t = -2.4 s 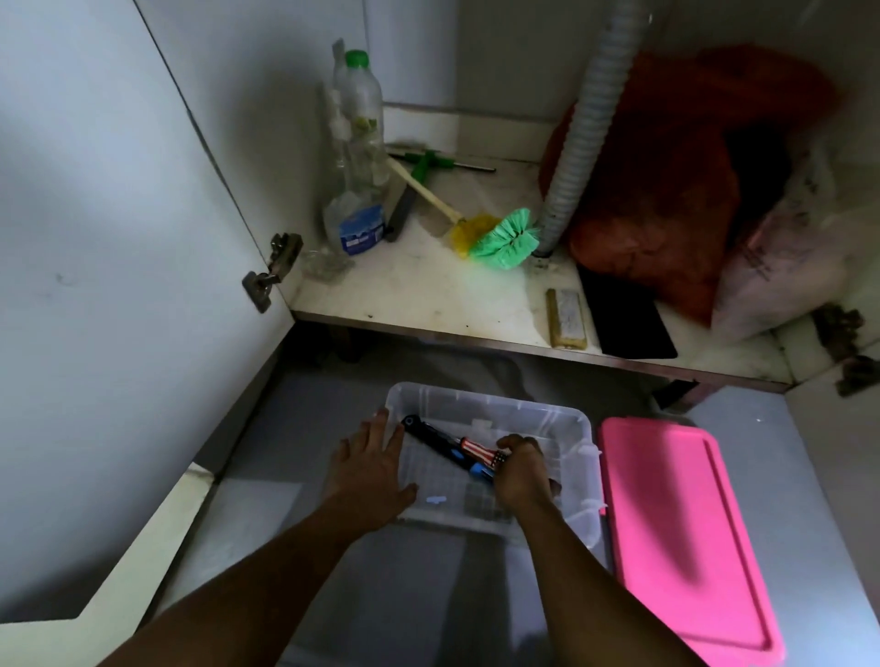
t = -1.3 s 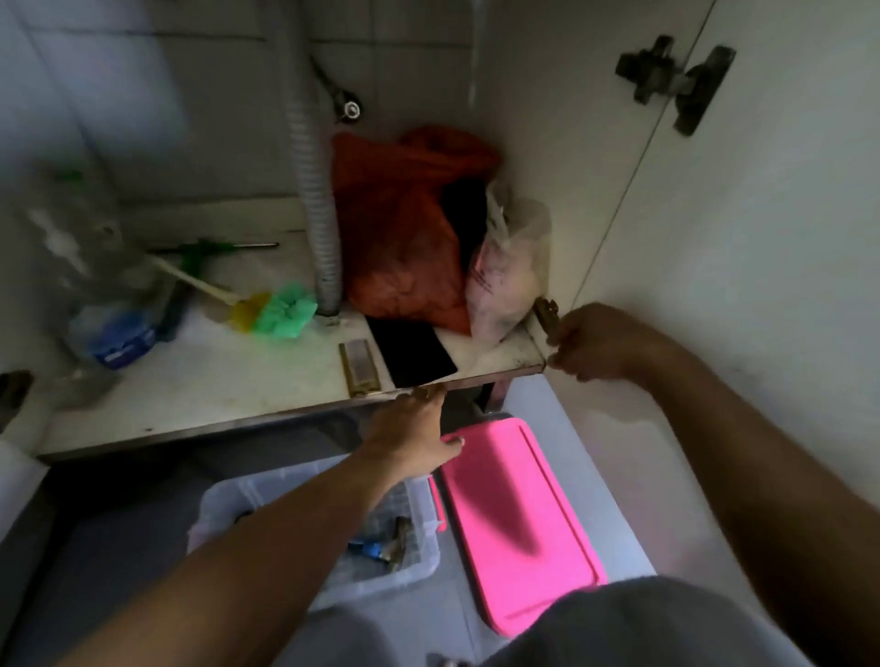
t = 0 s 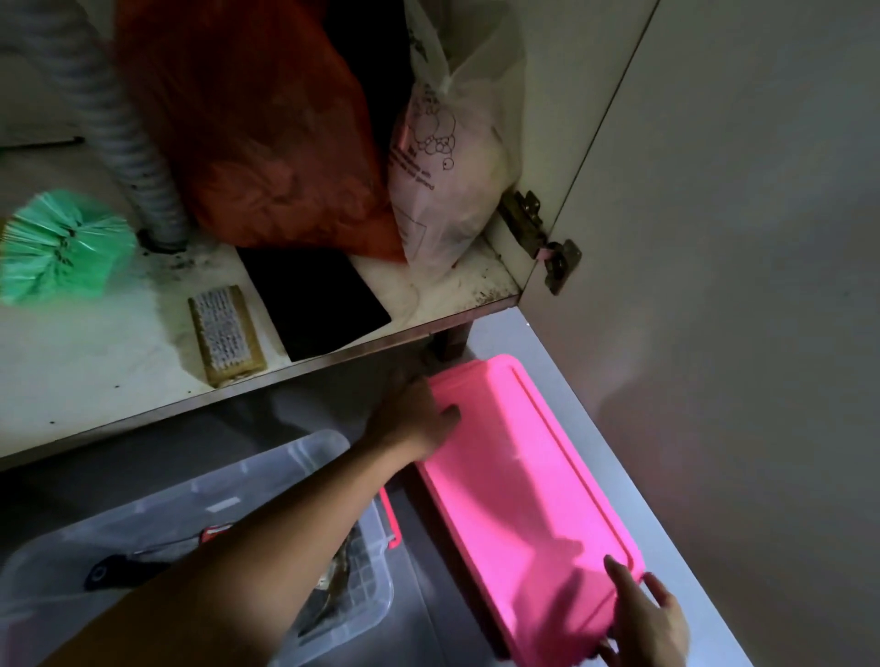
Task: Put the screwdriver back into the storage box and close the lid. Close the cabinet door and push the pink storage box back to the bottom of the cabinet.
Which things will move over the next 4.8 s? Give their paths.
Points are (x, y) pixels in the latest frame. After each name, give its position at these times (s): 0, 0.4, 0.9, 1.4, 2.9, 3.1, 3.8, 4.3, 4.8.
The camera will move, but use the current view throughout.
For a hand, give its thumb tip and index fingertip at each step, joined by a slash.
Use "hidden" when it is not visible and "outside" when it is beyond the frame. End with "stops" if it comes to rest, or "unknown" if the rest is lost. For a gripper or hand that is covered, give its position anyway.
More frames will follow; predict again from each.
pink box lid: (525, 509) (474, 537) (281, 599) (178, 621) (191, 608) (194, 606) (178, 622) hidden hidden
left hand: (452, 405)/(423, 392) (351, 468)/(336, 451) (104, 658)/outside outside outside outside outside outside unknown
right hand: (600, 554)/(639, 564) (587, 561)/(614, 546) (462, 506)/(467, 461) (350, 499)/(353, 446) (353, 500)/(363, 468) (350, 504)/(362, 473) (346, 502)/(356, 492) (169, 411)/(239, 298) unknown

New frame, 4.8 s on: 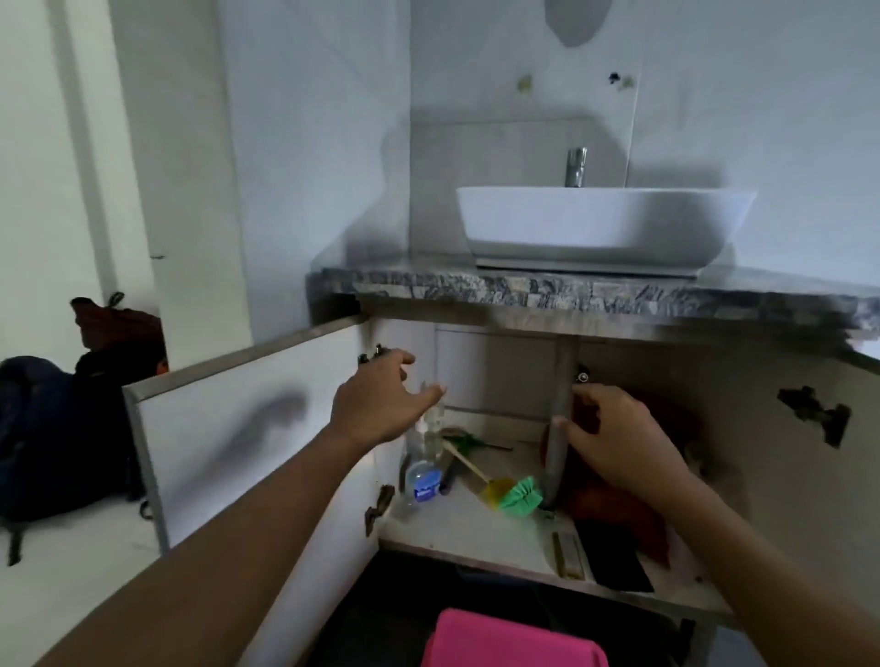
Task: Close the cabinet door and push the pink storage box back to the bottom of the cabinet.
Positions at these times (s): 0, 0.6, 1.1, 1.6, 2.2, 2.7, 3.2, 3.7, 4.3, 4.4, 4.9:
left wood-grain cabinet door: (261, 481) (278, 507) (385, 515) (465, 459) (470, 430) (482, 418) stops
right wood-grain cabinet door: (846, 509) (846, 509) (846, 509) (846, 509) (846, 509) (846, 509) (846, 509) outside (825, 591) (780, 554) (699, 489)
left hand: (448, 385)/(416, 360) (215, 362)/(157, 373) (396, 379)/(396, 386) (521, 367)/(521, 341) (541, 372)/(528, 326) (570, 386)/(548, 321) outside outside (877, 457)/(872, 442) (781, 424)/(777, 415) (619, 360)/(571, 321)
right hand: (554, 419)/(574, 387) (201, 442)/(256, 387) (353, 459)/(368, 388) (541, 404)/(552, 403) (558, 370)/(570, 374) (627, 372)/(650, 373) outside outside (872, 497)/(847, 468) (787, 458)/(788, 419) (630, 385)/(646, 355)

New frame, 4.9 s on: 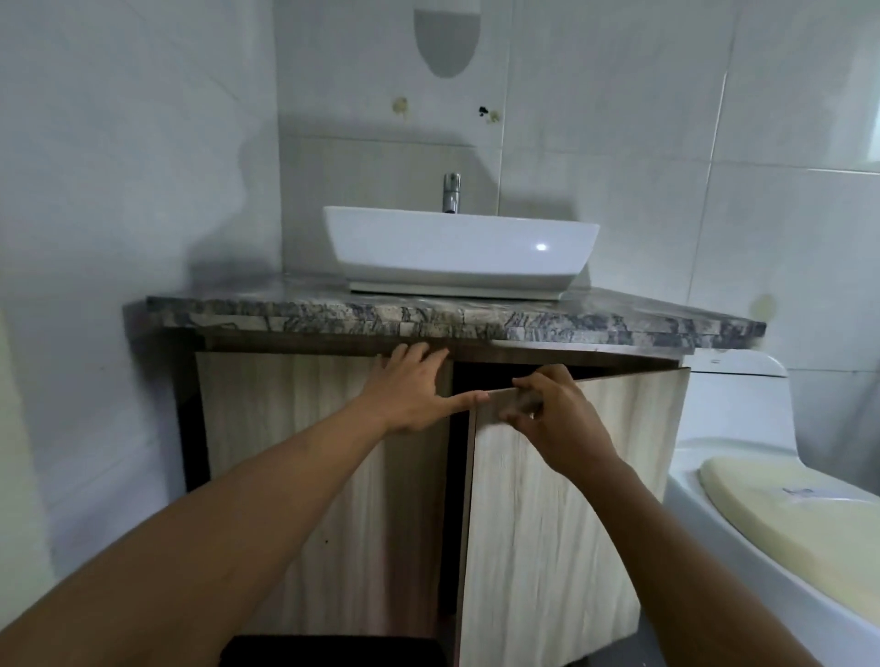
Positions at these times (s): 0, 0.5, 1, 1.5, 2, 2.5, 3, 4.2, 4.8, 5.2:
right wood-grain cabinet door: (567, 516) (561, 508) (560, 498) (562, 484) (536, 473) stops
left hand: (488, 391)/(445, 349) (472, 389)/(431, 363) (458, 387)/(429, 361) (435, 395)/(425, 365) (452, 425)/(432, 359) (411, 560)/(388, 501) outside outside outside outside
right hand: (502, 414)/(515, 381) (479, 393)/(501, 372) (476, 387)/(496, 364) (484, 391)/(483, 385) (474, 402)/(481, 376) (489, 536)/(503, 517) outside outside outside outside

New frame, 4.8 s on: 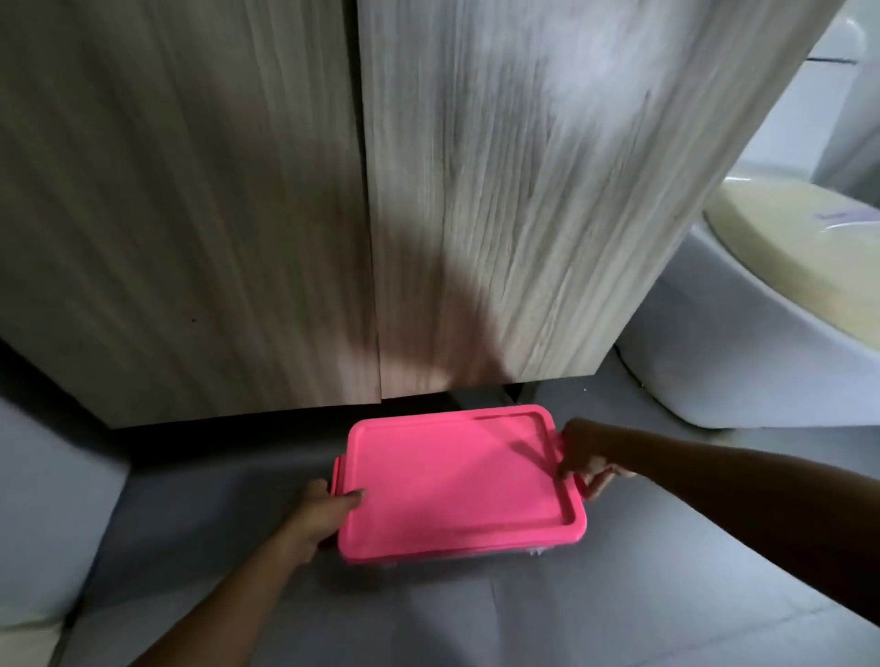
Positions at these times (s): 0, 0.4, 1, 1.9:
pink box lid: (461, 481) (578, 487) (632, 526) (639, 529)
clear plastic storage box: (465, 557) (570, 559) hidden hidden
left hand: (364, 494)/(350, 500) (467, 464)/(460, 458) (548, 430)/(555, 414) (580, 420)/(569, 383)
right hand: (569, 479)/(558, 468) (690, 521)/(679, 477) (674, 632)/(714, 621) (675, 576)/(733, 558)

